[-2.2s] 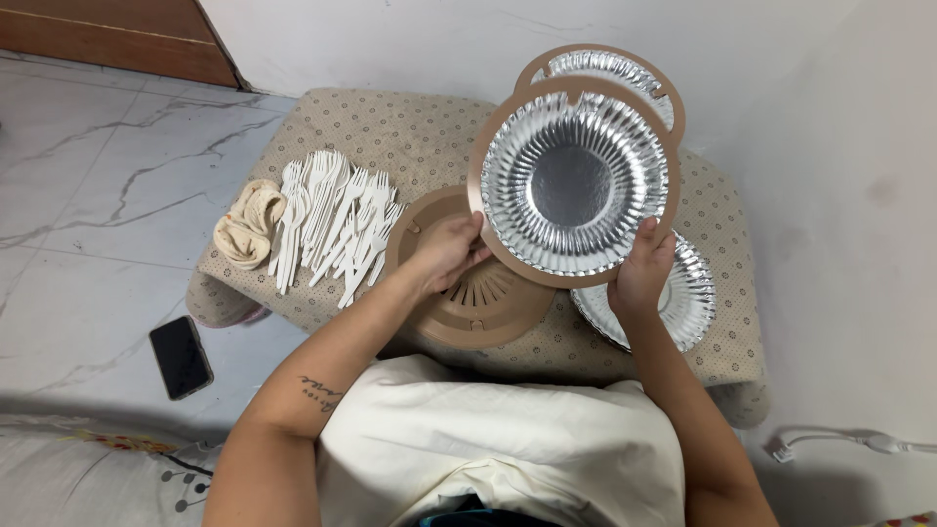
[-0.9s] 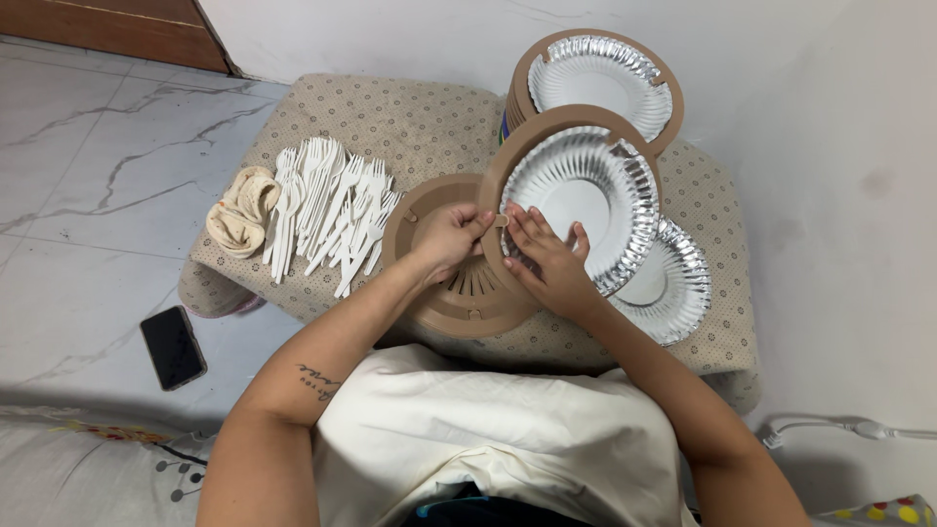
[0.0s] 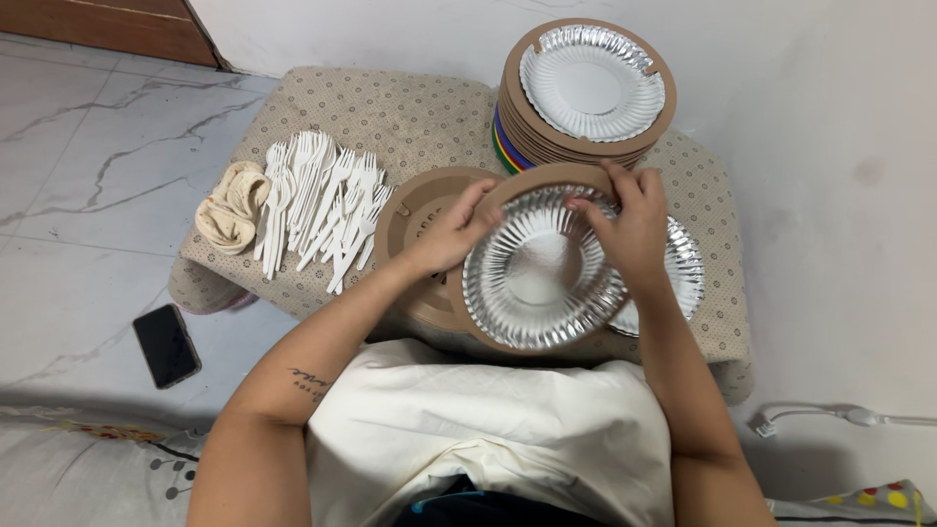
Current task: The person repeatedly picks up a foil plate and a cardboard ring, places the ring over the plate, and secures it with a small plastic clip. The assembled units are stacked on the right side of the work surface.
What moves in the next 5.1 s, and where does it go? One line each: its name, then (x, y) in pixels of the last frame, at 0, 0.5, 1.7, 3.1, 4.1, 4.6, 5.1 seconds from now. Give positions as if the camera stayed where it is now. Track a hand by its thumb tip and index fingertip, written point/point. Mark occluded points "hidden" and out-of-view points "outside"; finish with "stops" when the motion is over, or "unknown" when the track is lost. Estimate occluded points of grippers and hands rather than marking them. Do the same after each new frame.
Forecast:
brown plastic plate holder: (542, 259) (535, 261) (526, 252) (527, 267) (552, 207) (555, 204) (538, 226)
silver foil plate: (543, 266) (538, 270) (524, 258) (527, 275) (549, 213) (553, 208) (539, 226)
left hand: (498, 214)/(502, 188) (494, 220)/(490, 184) (483, 213)/(482, 171) (491, 213)/(497, 196) (479, 198)/(470, 173) (472, 193)/(461, 169) (474, 206)/(478, 201)
right hand: (568, 205)/(608, 162) (580, 203)/(608, 183) (581, 221)/(606, 196) (582, 229)/(592, 193) (611, 205)/(641, 204) (614, 207)/(644, 205) (569, 227)/(604, 172)

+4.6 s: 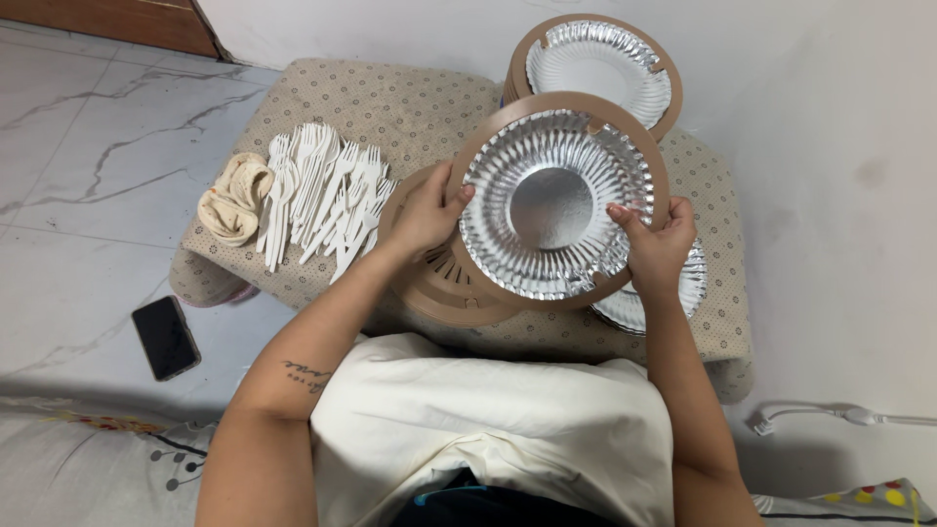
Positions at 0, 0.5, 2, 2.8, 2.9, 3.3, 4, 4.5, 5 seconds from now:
brown plastic plate holder: (558, 201) (540, 223) (547, 233) (548, 234) (554, 236) (532, 232) (519, 214) (518, 187) (588, 86)
silver foil plate: (555, 205) (541, 223) (551, 233) (552, 233) (556, 239) (531, 232) (518, 215) (518, 186) (586, 85)
left hand: (475, 188)/(464, 163) (477, 201)/(480, 196) (477, 205)/(486, 207) (495, 219)/(486, 202) (492, 229)/(490, 198) (463, 194)/(467, 164) (452, 167)/(443, 165) (450, 193)/(428, 137) (432, 218)/(410, 177)
right hand: (616, 205)/(646, 204) (570, 224)/(607, 170) (497, 229)/(504, 188) (491, 241)/(496, 200) (491, 244)/(498, 201) (598, 195)/(630, 160) (609, 219)/(613, 200) (616, 216)/(612, 203) (637, 135)/(651, 129)

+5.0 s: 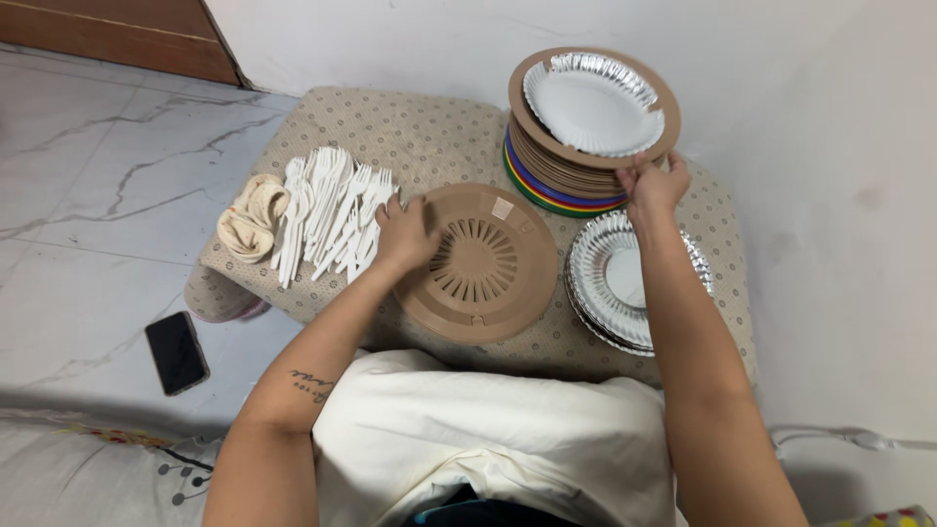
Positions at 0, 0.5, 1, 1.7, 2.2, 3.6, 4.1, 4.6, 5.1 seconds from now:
brown plastic plate holder: (474, 262) (474, 262) (470, 255) (490, 252) (493, 246) (502, 249) (511, 233) (512, 233) (523, 197)
silver foil plate: (638, 278) (638, 278) (638, 278) (638, 277) (693, 232) (511, 249) (516, 233) (517, 232) (526, 197)
left hand: (441, 233)/(420, 194) (418, 265)/(400, 222) (419, 263)/(408, 223) (439, 200)/(428, 200) (423, 191)/(431, 200) (436, 191)/(451, 200) (458, 199)/(454, 184) (460, 199)/(447, 169) (453, 188)/(428, 165)
right hand: (643, 153)/(657, 148) (592, 167)/(603, 153) (550, 158)/(553, 139) (671, 265)/(698, 259) (763, 226)/(777, 221) (573, 239)/(582, 219) (579, 228)/(596, 198) (580, 230)/(594, 209) (587, 221)/(604, 204)

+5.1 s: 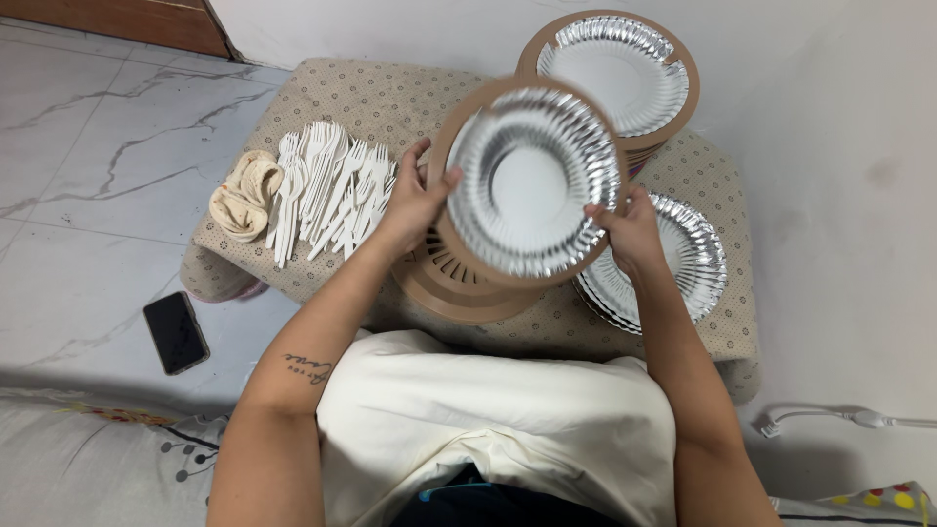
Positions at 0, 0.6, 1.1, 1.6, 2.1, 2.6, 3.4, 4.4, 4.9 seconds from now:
brown plastic plate holder: (529, 181) (554, 130) (542, 152) (548, 161) (545, 177) (537, 227) (527, 247) (536, 254) (529, 268)
silver foil plate: (531, 181) (558, 134) (551, 153) (563, 164) (557, 180) (539, 240) (529, 253) (539, 261) (532, 274)
left hand: (454, 173)/(427, 149) (474, 191)/(489, 196) (473, 191)/(481, 192) (472, 196)/(481, 198) (470, 204)/(473, 189) (464, 189)/(475, 179) (480, 203)/(477, 164) (496, 214)/(496, 164) (496, 215)/(500, 202)
right hand: (591, 207)/(609, 189) (603, 190)/(625, 182) (497, 233)/(496, 186) (501, 237)/(491, 203) (497, 238)/(500, 186) (564, 189)/(603, 131) (583, 193)/(592, 163) (586, 183)/(600, 169) (536, 205)/(568, 172)

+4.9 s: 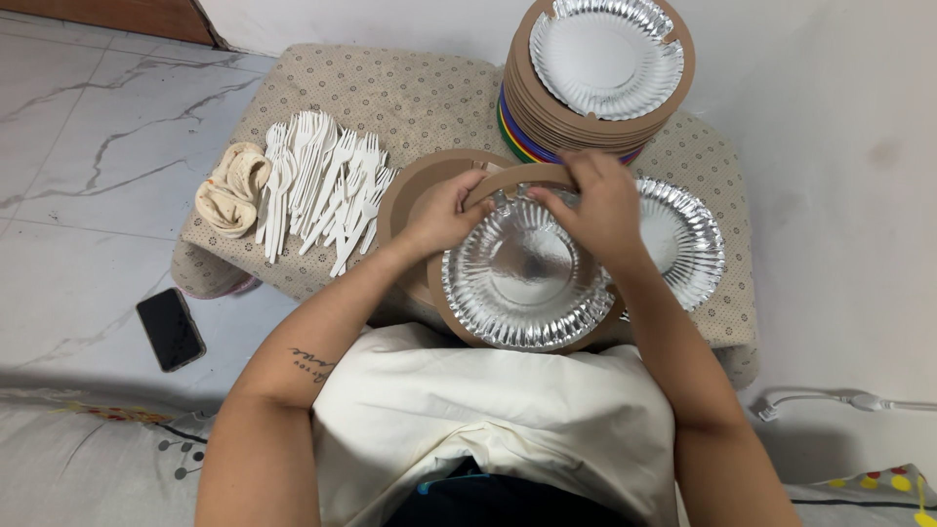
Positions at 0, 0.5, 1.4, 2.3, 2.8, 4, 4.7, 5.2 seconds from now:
brown plastic plate holder: (526, 259) (521, 264) (542, 223) (527, 206) (539, 222) (543, 228) (535, 268) (509, 216)
silver foil plate: (529, 265) (522, 271) (538, 233) (528, 205) (544, 222) (547, 228) (533, 274) (512, 213)
left hand: (492, 205)/(496, 191) (497, 208)/(497, 187) (485, 188)/(454, 141) (456, 178)/(461, 179) (471, 192)/(475, 194) (480, 199)/(482, 193) (481, 230)/(502, 187) (442, 178)/(433, 147)
right hand: (533, 195)/(565, 160) (534, 191)/(554, 171) (591, 185)/(612, 169) (596, 176)/(641, 163) (494, 208)/(492, 194) (491, 213)/(491, 194) (499, 208)/(507, 181) (586, 178)/(602, 153)

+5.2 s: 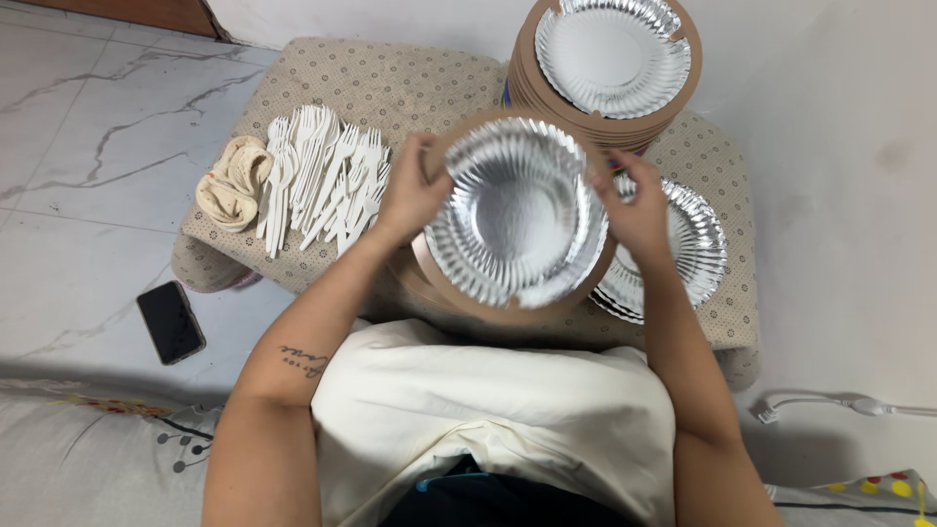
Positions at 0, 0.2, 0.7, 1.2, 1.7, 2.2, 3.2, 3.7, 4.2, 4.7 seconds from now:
brown plastic plate holder: (514, 215) (522, 197) (519, 183) (528, 194) (528, 187) (513, 169) (610, 68) stops
silver foil plate: (517, 212) (522, 197) (518, 184) (527, 199) (525, 188) (513, 172) (611, 67) stops
left hand: (447, 176)/(439, 145) (444, 166)/(430, 136) (453, 172)/(432, 138) (471, 181)/(456, 145) (467, 173)/(446, 139) (438, 169)/(434, 154) (441, 220)/(412, 181) (445, 225)/(419, 187) (411, 217)/(394, 181) (427, 224)/(393, 180)
right hand: (592, 178)/(608, 152) (618, 175)/(602, 169) (618, 178)/(612, 162) (608, 167)/(613, 172) (604, 173)/(625, 150) (623, 171)/(617, 163) (643, 127)/(672, 127) (566, 140)/(594, 109) (574, 148)/(587, 128) (586, 146)/(594, 129)

